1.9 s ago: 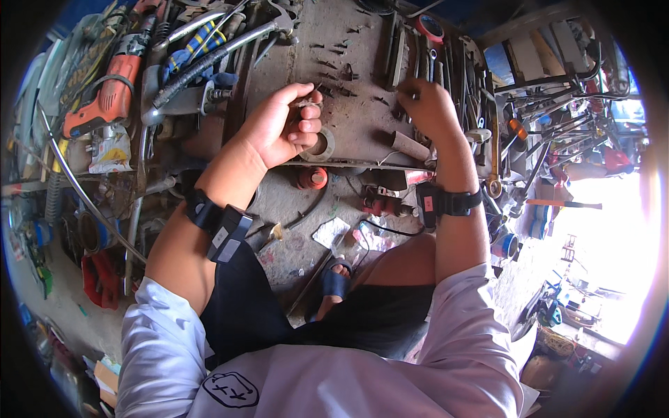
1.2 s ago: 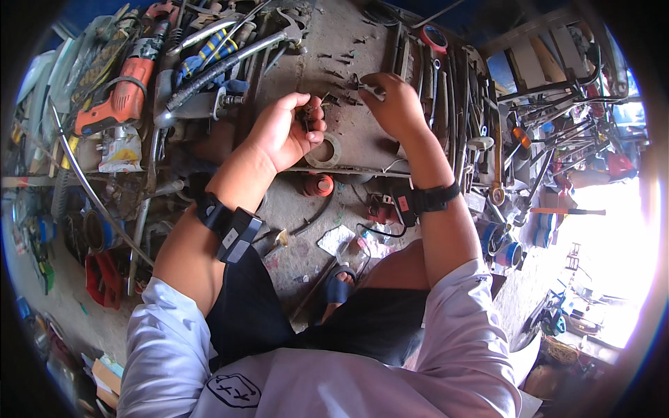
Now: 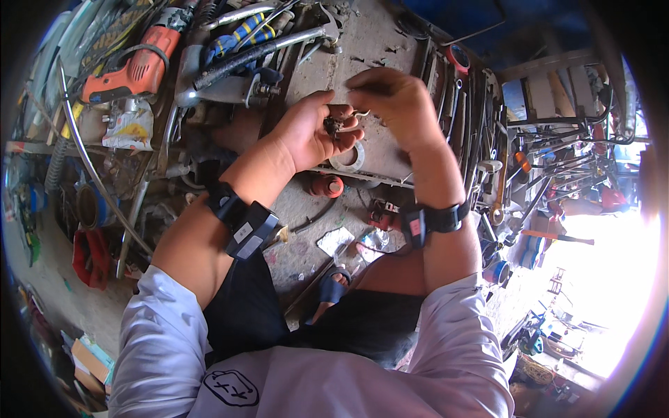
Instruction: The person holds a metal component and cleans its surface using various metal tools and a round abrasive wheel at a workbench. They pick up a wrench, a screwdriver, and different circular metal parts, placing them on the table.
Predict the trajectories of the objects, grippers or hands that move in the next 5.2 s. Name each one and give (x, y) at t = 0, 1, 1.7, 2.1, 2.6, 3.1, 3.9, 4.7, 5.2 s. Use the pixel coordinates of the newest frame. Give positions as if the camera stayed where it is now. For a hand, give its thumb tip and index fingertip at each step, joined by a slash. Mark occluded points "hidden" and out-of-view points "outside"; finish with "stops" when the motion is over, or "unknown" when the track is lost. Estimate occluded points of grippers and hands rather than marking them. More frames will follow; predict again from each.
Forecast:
handful of small dark screws: (332, 125) (308, 115) (319, 113) (311, 112) (313, 110) (319, 119) (316, 121) (335, 125) (339, 130)
left hand: (331, 95)/(345, 106) (309, 88)/(315, 102) (314, 88)/(326, 95) (311, 86)/(316, 98) (315, 83)/(321, 96) (314, 90)/(320, 100) (323, 89)/(325, 103) (336, 95)/(342, 107) (342, 101)/(354, 115)
right hand: (345, 105)/(344, 94) (372, 81)/(372, 73) (341, 75)/(339, 71) (358, 69)/(354, 63) (359, 92)/(359, 84) (336, 106)/(334, 94) (394, 109)/(398, 106) (395, 132)/(394, 120) (387, 119)/(385, 107)

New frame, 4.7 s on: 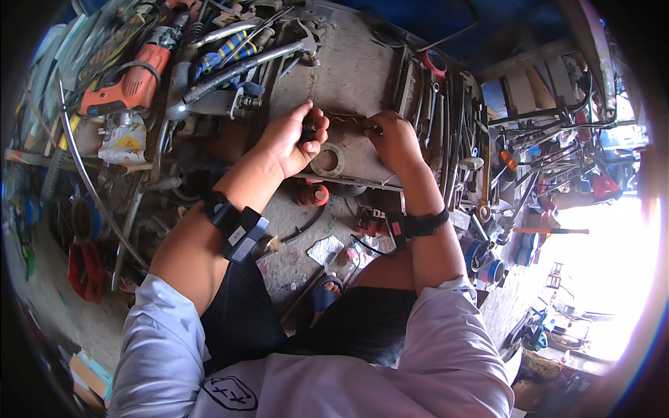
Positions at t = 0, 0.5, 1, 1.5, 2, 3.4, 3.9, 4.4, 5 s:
handful of small dark screws: (308, 130) (312, 134) (302, 123) (298, 121) (301, 131) (292, 117) hidden hidden hidden
large flat metal washer: (327, 160) (327, 160) (327, 160) (327, 160) (327, 160) (352, 123) (402, 184) (256, 98) (146, 95)
wavy metal R-clip pin: (346, 120) (346, 120) (346, 120) (346, 120) (346, 120) (340, 106) (395, 147) hidden hidden
left hand: (309, 102)/(315, 112) (313, 107)/(326, 118) (305, 97)/(315, 110) (306, 92)/(303, 107) (300, 101)/(314, 110) (302, 94)/(298, 113) (290, 168)/(286, 199) (114, 396)/(122, 417) unknown
right hand: (370, 133)/(368, 122) (357, 120)/(355, 109) (372, 122)/(372, 114) (392, 105)/(391, 95) (342, 108)/(341, 98) (363, 119)/(358, 107) (428, 157)/(424, 139) (240, 12)/(244, 19) unknown

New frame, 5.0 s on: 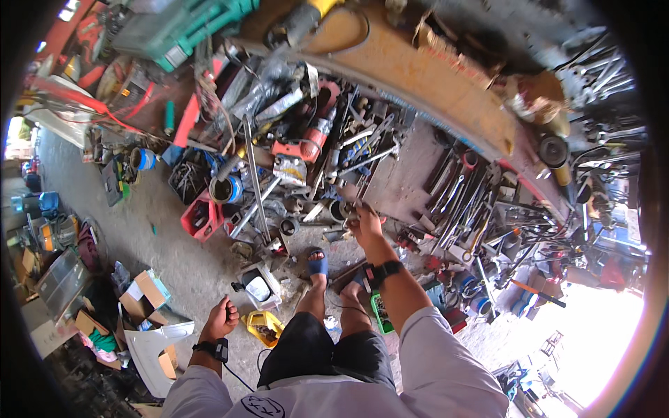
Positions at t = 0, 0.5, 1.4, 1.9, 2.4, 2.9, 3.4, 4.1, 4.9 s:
handful of small dark screws: hidden hidden hidden hidden hidden hidden hidden (587, 213) (568, 120)
large flat metal washer: (353, 212) (500, 326) (617, 265) (396, 248) hidden hidden hidden hidden hidden
left hand: (225, 297)/(225, 309) (176, 312)/(175, 328) (217, 388)/(228, 402) (210, 386)/(219, 398) (205, 402)/(211, 410) (125, 292)/(132, 309) (579, 239)/(566, 230) (575, 203)/(561, 207) (238, 376)/(247, 380)
right hand: (359, 215)/(356, 209) (525, 297)/(513, 287) (612, 246)/(614, 214) (403, 222)/(383, 218) (79, 113)/(80, 121) (148, 161)/(139, 195) (515, 203)/(496, 191) (589, 192)/(594, 201) (568, 105)/(564, 106)

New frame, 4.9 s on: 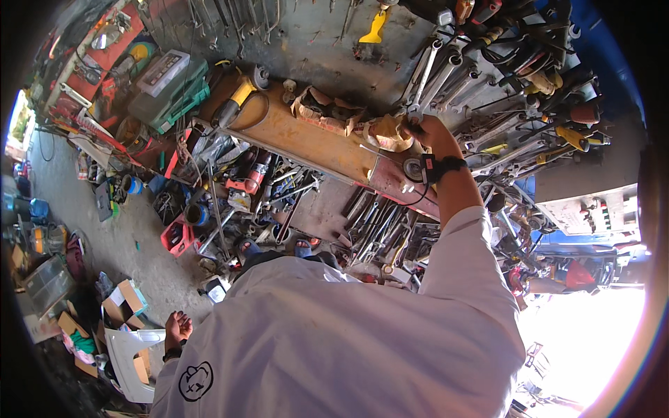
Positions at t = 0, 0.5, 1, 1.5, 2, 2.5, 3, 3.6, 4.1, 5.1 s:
long round steel rod: (339, 197) (339, 197) (339, 197) (339, 197) (339, 197) (339, 197) (339, 197) (316, 210) (297, 219) (296, 214)
pointed steel chisel: (346, 203) (346, 203) (346, 203) (346, 203) (346, 203) (346, 203) (346, 203) (324, 210) (302, 217) (303, 211)
left hand: (175, 309)/(179, 313) (174, 303)/(178, 305) (172, 302)/(176, 304) (169, 292)/(172, 299) (187, 238)/(190, 240) (265, 224)/(266, 228) (304, 211)/(305, 213) (296, 210)/(298, 210) (298, 209)/(300, 208) (305, 211)/(303, 207)
right hand: (411, 115)/(406, 117) (398, 130)/(399, 131) (404, 117)/(402, 123) (414, 126)/(411, 128) (371, 258)/(371, 266) (336, 229)/(337, 233) (334, 198)/(345, 196) (329, 205)/(338, 200) (301, 218)/(311, 207) (304, 210)/(314, 202)

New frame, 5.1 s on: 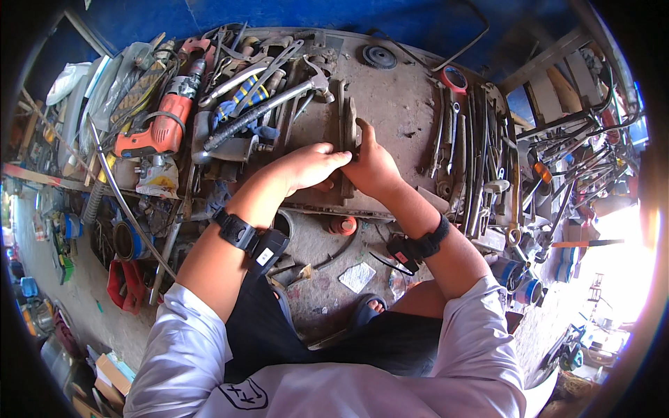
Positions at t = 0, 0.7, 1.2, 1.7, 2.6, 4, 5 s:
long round steel rod: (342, 131) (334, 122) (318, 161) stops
round abrasive flap disc: (378, 56) (378, 56) (378, 56) (378, 56) (378, 56) (353, 110) (368, 142)
left hand: (350, 157)/(334, 153) (342, 149)/(330, 139) (336, 142)/(331, 141) (334, 137)/(333, 139) (309, 91)/(333, 111) (316, 106)/(308, 114) (313, 89)/(325, 108)
right hand: (342, 157)/(364, 124) (341, 157)/(360, 118) (346, 85)/(350, 80) (328, 80)/(335, 74) (329, 87)/(333, 82) (354, 98)/(350, 113) (334, 102)/(330, 94)

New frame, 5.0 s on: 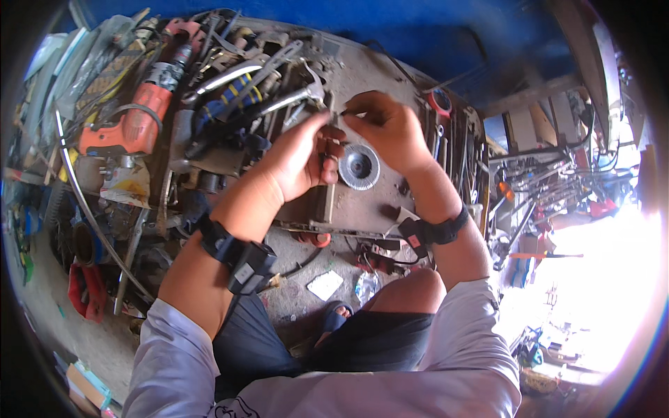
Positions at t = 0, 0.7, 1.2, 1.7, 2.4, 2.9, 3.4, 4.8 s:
left hand: (325, 106)/(336, 130) (343, 125)/(354, 131) (354, 138)/(350, 152) (347, 138)/(357, 140) (332, 138)/(343, 140) (343, 141)/(354, 143) (343, 135)/(354, 141) (347, 137)/(357, 136)
right hand: (345, 124)/(340, 113) (407, 154)/(408, 149) (433, 146)/(429, 137) (424, 123)/(424, 117) (406, 89)/(408, 82) (403, 92)/(403, 74) (371, 60)/(373, 55) (421, 153)/(439, 143)

